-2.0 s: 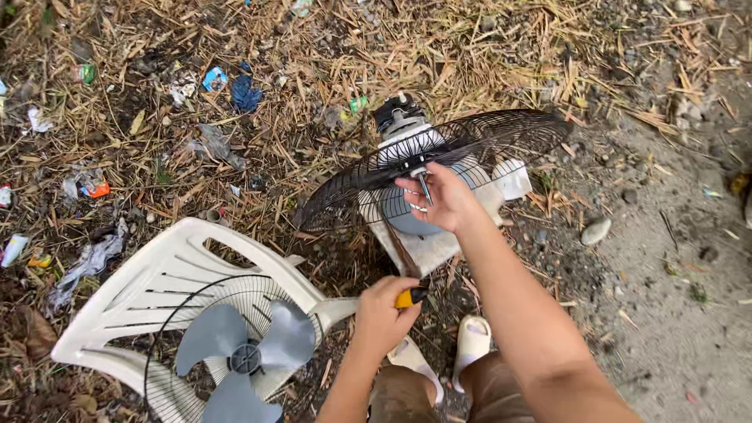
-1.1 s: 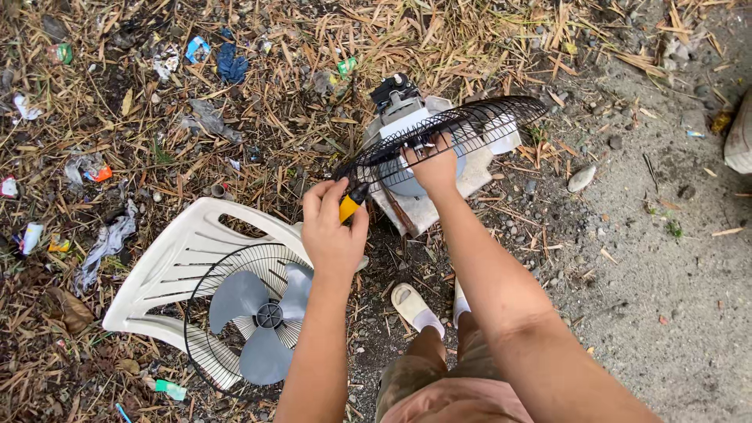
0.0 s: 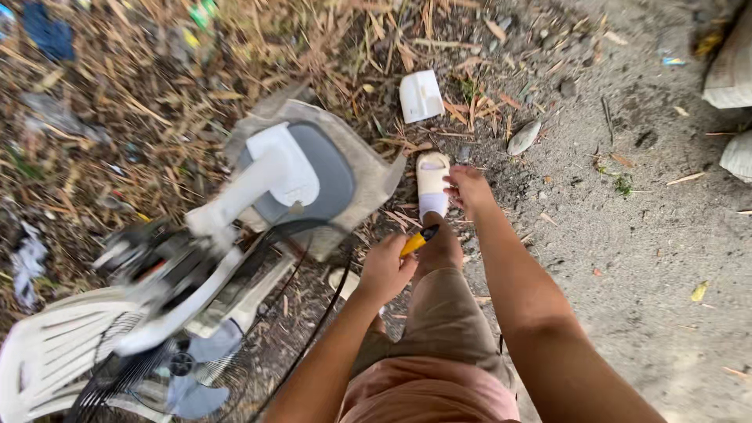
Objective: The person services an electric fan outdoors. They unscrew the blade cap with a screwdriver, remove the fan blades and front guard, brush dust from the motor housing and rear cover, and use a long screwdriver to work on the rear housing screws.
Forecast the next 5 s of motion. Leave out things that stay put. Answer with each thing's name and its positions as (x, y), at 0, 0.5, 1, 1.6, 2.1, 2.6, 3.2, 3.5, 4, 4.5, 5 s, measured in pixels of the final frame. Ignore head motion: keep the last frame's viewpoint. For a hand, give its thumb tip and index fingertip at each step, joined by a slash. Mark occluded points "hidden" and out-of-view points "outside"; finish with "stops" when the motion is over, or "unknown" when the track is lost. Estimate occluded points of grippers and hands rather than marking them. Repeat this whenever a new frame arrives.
yellow-handled paintbrush: (415, 242) (429, 199) (435, 220) (401, 365) outside (341, 418) outside outside outside outside outside
white plastic motor cover: (421, 96) (421, 96) (449, 96) (533, 219) (405, 323) (310, 391) (304, 422) outside outside outside outside
left hand: (412, 256)/(409, 242) (421, 207)/(423, 193) (429, 228)/(431, 217) (399, 384)/(400, 357) outside outside outside outside outside outside outside
right hand: (445, 167)/(444, 162) (415, 95)/(417, 93) (453, 76)/(458, 69) (574, 290)/(561, 250) (423, 369)/(404, 361) (337, 414)/(336, 403) outside outside outside outside outside

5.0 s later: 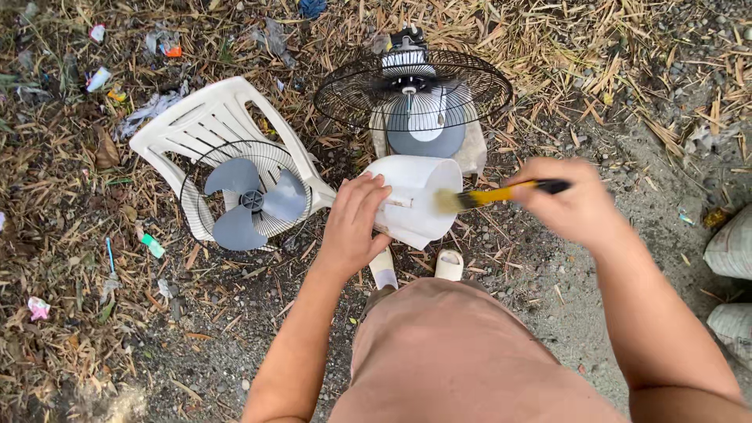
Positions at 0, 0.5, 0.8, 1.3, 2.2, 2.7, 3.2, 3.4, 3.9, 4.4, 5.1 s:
yellow-handled paintbrush: (496, 195) (505, 209) (477, 210) (360, 149) (336, 205) (362, 193) (491, 156) (496, 133) (507, 82) (515, 81) (512, 86)
white plastic motor cover: (414, 200) (427, 204) (396, 210) (276, 191) (253, 164) (244, 161) (251, 159) stops
left hand: (387, 233)/(385, 189) (399, 235)/(406, 191) (381, 243)/(375, 195) (304, 227)/(274, 194) (271, 176)/(255, 186) (261, 188)/(251, 188) (392, 154)/(394, 155) (412, 122)/(413, 127) (401, 91)/(416, 104) (408, 87)/(423, 99) (414, 94)/(414, 106)
right hand: (515, 194)/(510, 191) (525, 205)/(523, 200) (492, 209)/(490, 204) (369, 159)/(367, 150) (337, 209)/(341, 204) (355, 194)/(353, 195) (474, 158)/(477, 152) (477, 125)/(483, 118) (494, 82)/(492, 60) (509, 83)/(498, 63) (506, 82)/(495, 68)

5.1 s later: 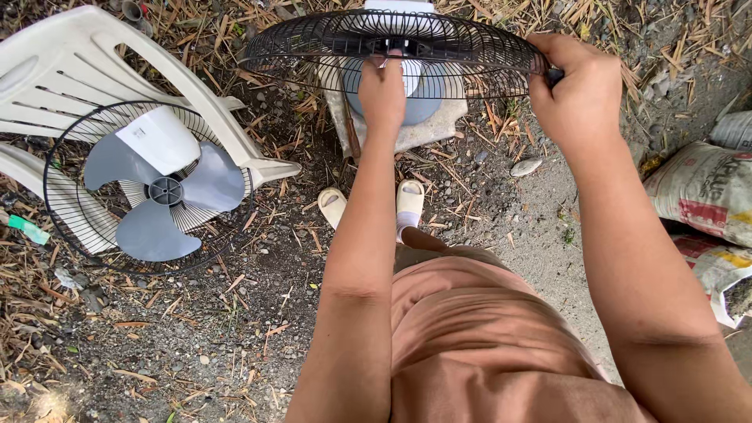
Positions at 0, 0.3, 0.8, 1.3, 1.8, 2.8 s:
yellow-handled paintbrush: (553, 76) (547, 76) (556, 64) (563, 24) (564, 10) outside
black wire rear fan guard: (395, 49) (392, 49) (395, 49) (395, 39) (394, 35) (391, 31)
left hand: (395, 48)/(390, 61) (389, 38)/(385, 53) (372, 43)/(380, 52) (377, 32)/(400, 48) (374, 44)/(400, 52) (410, 36)/(374, 46)
right hand: (544, 68)/(533, 46) (538, 66)/(528, 44) (548, 61)/(537, 37) (550, 30)/(546, 7) (551, 23)/(548, 2) (547, 8)/outside

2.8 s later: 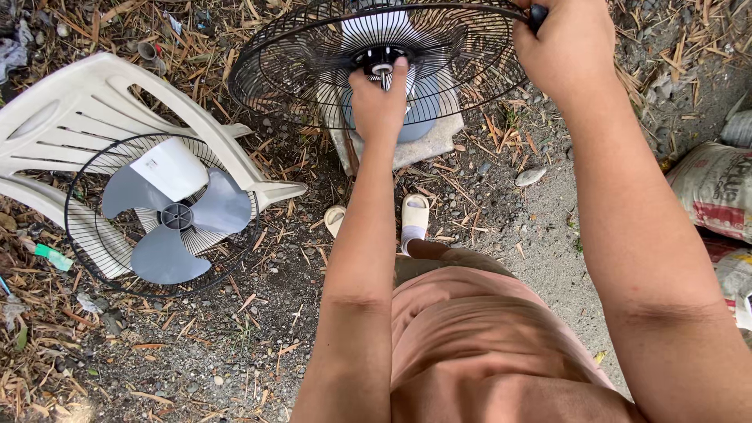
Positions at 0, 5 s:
yellow-handled paintbrush: (537, 15) (511, 42)
left hand: (400, 62)/(367, 72) (352, 64)/(392, 80)
right hand: (526, 30)/(526, 12) (509, 50)/(516, 43)

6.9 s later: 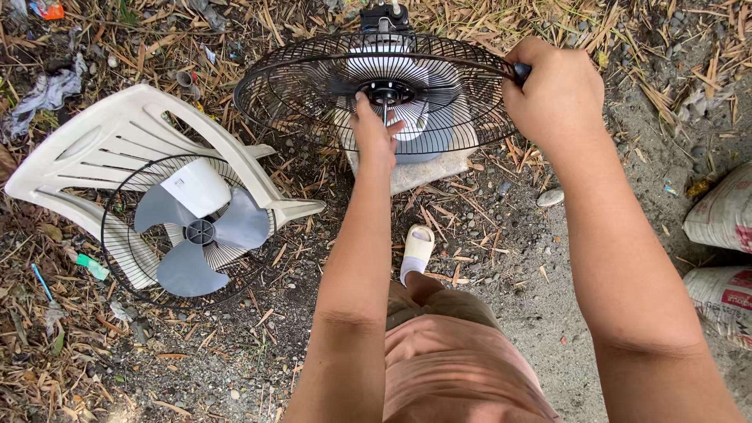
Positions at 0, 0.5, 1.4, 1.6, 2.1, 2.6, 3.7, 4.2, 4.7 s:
left hand: (361, 98)/(368, 110) (374, 85)/(377, 93) (391, 85)/(384, 100) (372, 94)/(405, 106) (404, 79)/(366, 86) (394, 85)/(349, 91) (409, 103)/(363, 84) (366, 86)/(393, 92) (415, 108)/(367, 91)

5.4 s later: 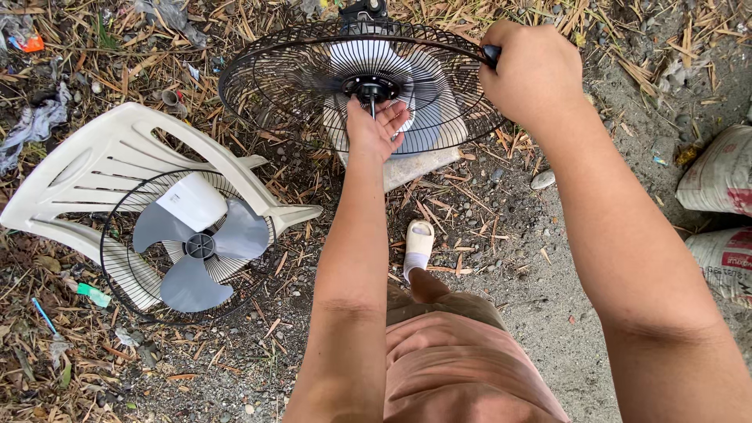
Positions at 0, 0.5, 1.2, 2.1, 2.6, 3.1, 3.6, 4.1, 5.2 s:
yellow-handled paintbrush: (490, 54) (485, 59) (507, 88) (459, 148) (361, 212) (306, 238) (289, 247) (305, 250) (195, 174)
black wire rear fan guard: (369, 88) (366, 88) (370, 105) (345, 196) (250, 213) (201, 225) (189, 253) (205, 255) (182, 301)
black plastic guard lock nut: (370, 93) (369, 95) (367, 180) (278, 264) (161, 299) (137, 315) (190, 275) (184, 265) hidden
left hand: (356, 90)/(390, 97) (348, 81)/(374, 89) (361, 170)/(366, 170) (295, 265)/(277, 252) (175, 297)/(154, 287) (149, 307)/(132, 302) (203, 284)/(178, 271) (204, 273)/(162, 258) (165, 399)/(169, 383)
right hand: (488, 65)/(489, 47) (484, 68)/(485, 53) (478, 83)/(481, 69) (440, 152)/(445, 142) (322, 185)/(332, 182) (271, 214)/(279, 215) (260, 236)/(261, 232) (278, 236)/(279, 232) (193, 189)/(180, 152)

